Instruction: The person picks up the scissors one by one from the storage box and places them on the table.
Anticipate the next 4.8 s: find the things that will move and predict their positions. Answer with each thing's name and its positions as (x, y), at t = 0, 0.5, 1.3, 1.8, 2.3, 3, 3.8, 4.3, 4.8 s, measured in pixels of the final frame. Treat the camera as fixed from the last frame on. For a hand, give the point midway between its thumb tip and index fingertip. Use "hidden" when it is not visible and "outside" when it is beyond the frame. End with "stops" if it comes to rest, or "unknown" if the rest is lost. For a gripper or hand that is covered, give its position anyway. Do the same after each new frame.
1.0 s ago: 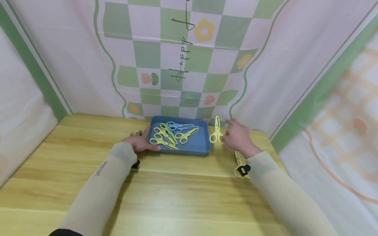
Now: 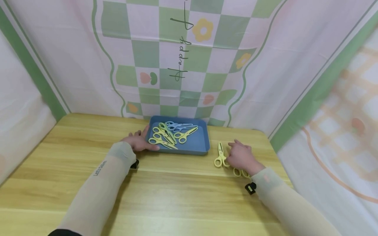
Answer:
right hand: (240, 161) (240, 164) (230, 161) (232, 163) (234, 164) unknown

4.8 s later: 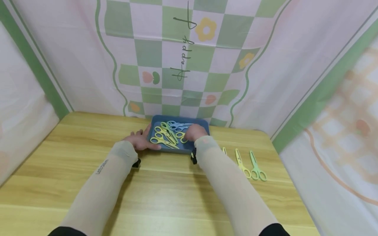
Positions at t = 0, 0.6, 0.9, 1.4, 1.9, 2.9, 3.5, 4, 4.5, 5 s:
yellow scissors: (184, 137) (186, 140) (186, 141) (187, 141) (189, 138) (214, 142) (214, 159) (212, 168) stops
right hand: (194, 139) (197, 139) (200, 137) (204, 139) (206, 137) (232, 147) (233, 163) (229, 171) (230, 169) (222, 148)

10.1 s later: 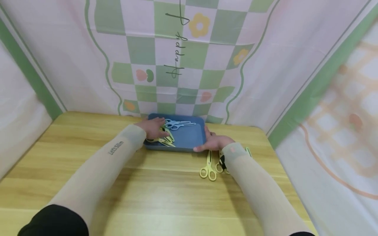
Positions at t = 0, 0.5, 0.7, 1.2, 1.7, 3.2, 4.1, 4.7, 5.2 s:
blue scissors: (180, 126) (182, 127) (182, 133) (181, 134) (181, 134) (180, 134) (181, 141) (186, 164) (184, 174)
left hand: (176, 128) (182, 138) (184, 138) (176, 127) (179, 128) (178, 130) (176, 141) (181, 166) (179, 174)

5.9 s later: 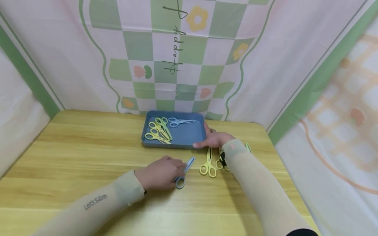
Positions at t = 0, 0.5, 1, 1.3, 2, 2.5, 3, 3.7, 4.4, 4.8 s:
blue scissors: (184, 172) (188, 173) (192, 169) stops
blue scissors: (180, 122) (180, 122) (180, 122) (180, 122) (180, 122) (180, 122) (180, 122) (183, 125) (185, 128) (183, 131)
left hand: (186, 178) (189, 187) (199, 184) (201, 183) (202, 181) (203, 153) (189, 125) (192, 133) (191, 138) (184, 131)

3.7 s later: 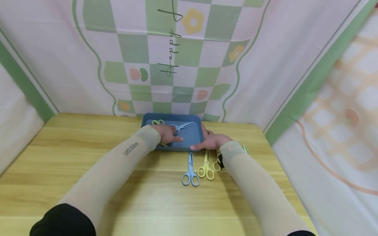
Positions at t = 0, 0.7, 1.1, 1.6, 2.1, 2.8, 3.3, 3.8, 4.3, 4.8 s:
blue scissors: (180, 127) (182, 130) (180, 133) (179, 133) (179, 133) (181, 135) (178, 130) (177, 136) (173, 148) (167, 164)
left hand: (189, 135) (188, 140) (181, 133) (179, 129) (178, 130) (181, 131) (178, 130) (175, 138) (170, 152) (164, 169)

